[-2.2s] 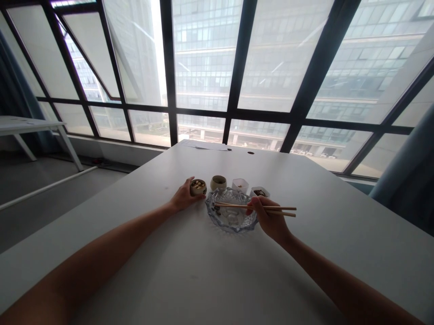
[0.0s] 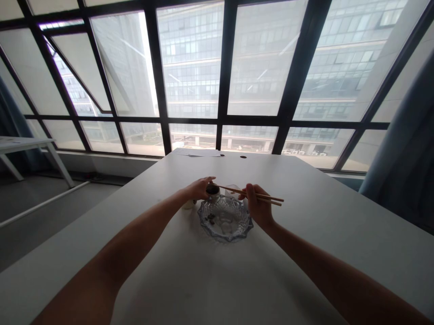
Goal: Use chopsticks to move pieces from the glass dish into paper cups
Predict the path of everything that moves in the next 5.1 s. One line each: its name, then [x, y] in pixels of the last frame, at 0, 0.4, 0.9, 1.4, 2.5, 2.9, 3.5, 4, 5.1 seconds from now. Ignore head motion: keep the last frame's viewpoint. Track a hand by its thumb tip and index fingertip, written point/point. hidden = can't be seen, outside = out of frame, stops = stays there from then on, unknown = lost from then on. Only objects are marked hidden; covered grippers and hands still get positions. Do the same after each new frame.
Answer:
wooden chopsticks: [251, 194] [252, 194] [248, 213] [251, 215] [250, 216] [260, 202] [299, 180] [304, 179] [303, 180]
small dark piece: hidden hidden hidden hidden hidden [220, 212] [249, 185] [253, 183] hidden
left hand: [209, 199]/[217, 179] [210, 200]/[216, 179] [201, 198]/[199, 182] [192, 205]/[185, 188] [192, 207]/[185, 189] [192, 203]/[184, 189] [237, 195]/[236, 178] [236, 196]/[237, 178] [256, 207]/[255, 183]
right hand: [246, 185]/[243, 195] [245, 186]/[244, 196] [242, 204]/[243, 217] [243, 206]/[244, 220] [237, 213]/[247, 227] [249, 194]/[252, 207] [292, 167]/[287, 180] [298, 165]/[292, 180] [297, 168]/[292, 183]

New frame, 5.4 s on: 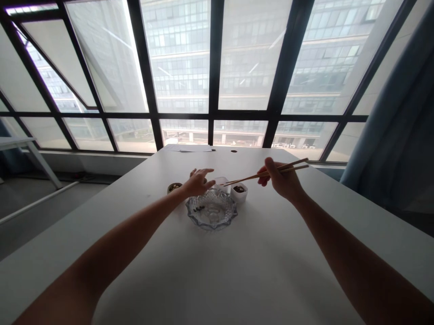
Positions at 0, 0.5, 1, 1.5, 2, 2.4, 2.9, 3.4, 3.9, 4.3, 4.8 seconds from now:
wooden chopsticks: [266, 174] [232, 199] [230, 201] [230, 200] [233, 194] [242, 187] [233, 185] [239, 189] [232, 204] [235, 202] [233, 176]
small green piece: hidden hidden hidden hidden [197, 198] [204, 186] hidden hidden hidden hidden hidden
small dark piece: hidden hidden hidden hidden hidden hidden hidden hidden hidden [197, 207] [197, 175]
left hand: [214, 183]/[214, 172] [181, 188]/[177, 180] [184, 192]/[177, 181] [185, 194]/[178, 181] [185, 193]/[178, 179] [197, 192]/[200, 172] [198, 192]/[206, 170] [199, 192]/[204, 173] [185, 194]/[183, 179] [182, 197]/[177, 182] [183, 197]/[178, 182]
right hand: [264, 160]/[258, 177] [223, 195]/[229, 207] [223, 196]/[226, 207] [223, 194]/[226, 204] [230, 186]/[230, 196] [241, 178]/[238, 188] [225, 180]/[227, 189] [232, 180]/[230, 191] [226, 197]/[227, 208] [233, 191]/[232, 202] [232, 167]/[230, 178]

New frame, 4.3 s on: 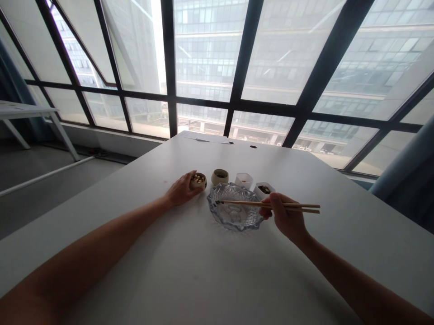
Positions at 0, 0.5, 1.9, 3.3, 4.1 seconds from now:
wooden chopsticks: [270, 205] [270, 175] [266, 205] [278, 219] [283, 206]
small dark piece: [222, 202] [224, 167] hidden hidden hidden
small green piece: hidden hidden hidden [226, 194] [237, 189]
right hand: [271, 192]/[263, 203] [273, 165]/[263, 176] [260, 198]/[258, 206] [276, 212]/[268, 215] [292, 196]/[277, 203]

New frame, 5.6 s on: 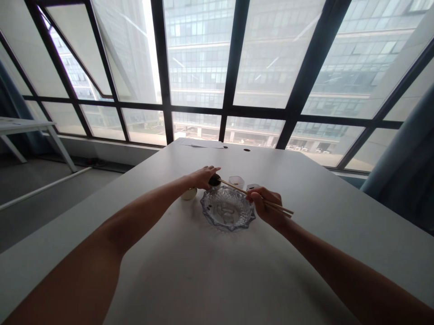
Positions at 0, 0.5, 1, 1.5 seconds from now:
wooden chopsticks: [257, 198] [254, 190] [249, 203] [254, 210]
left hand: [208, 188]/[221, 168] [210, 188]/[220, 168] [211, 186]/[213, 167] [193, 187]/[188, 175]
right hand: [252, 193]/[248, 197] [248, 183]/[245, 193] [245, 194]/[242, 206] [250, 201]/[247, 212]

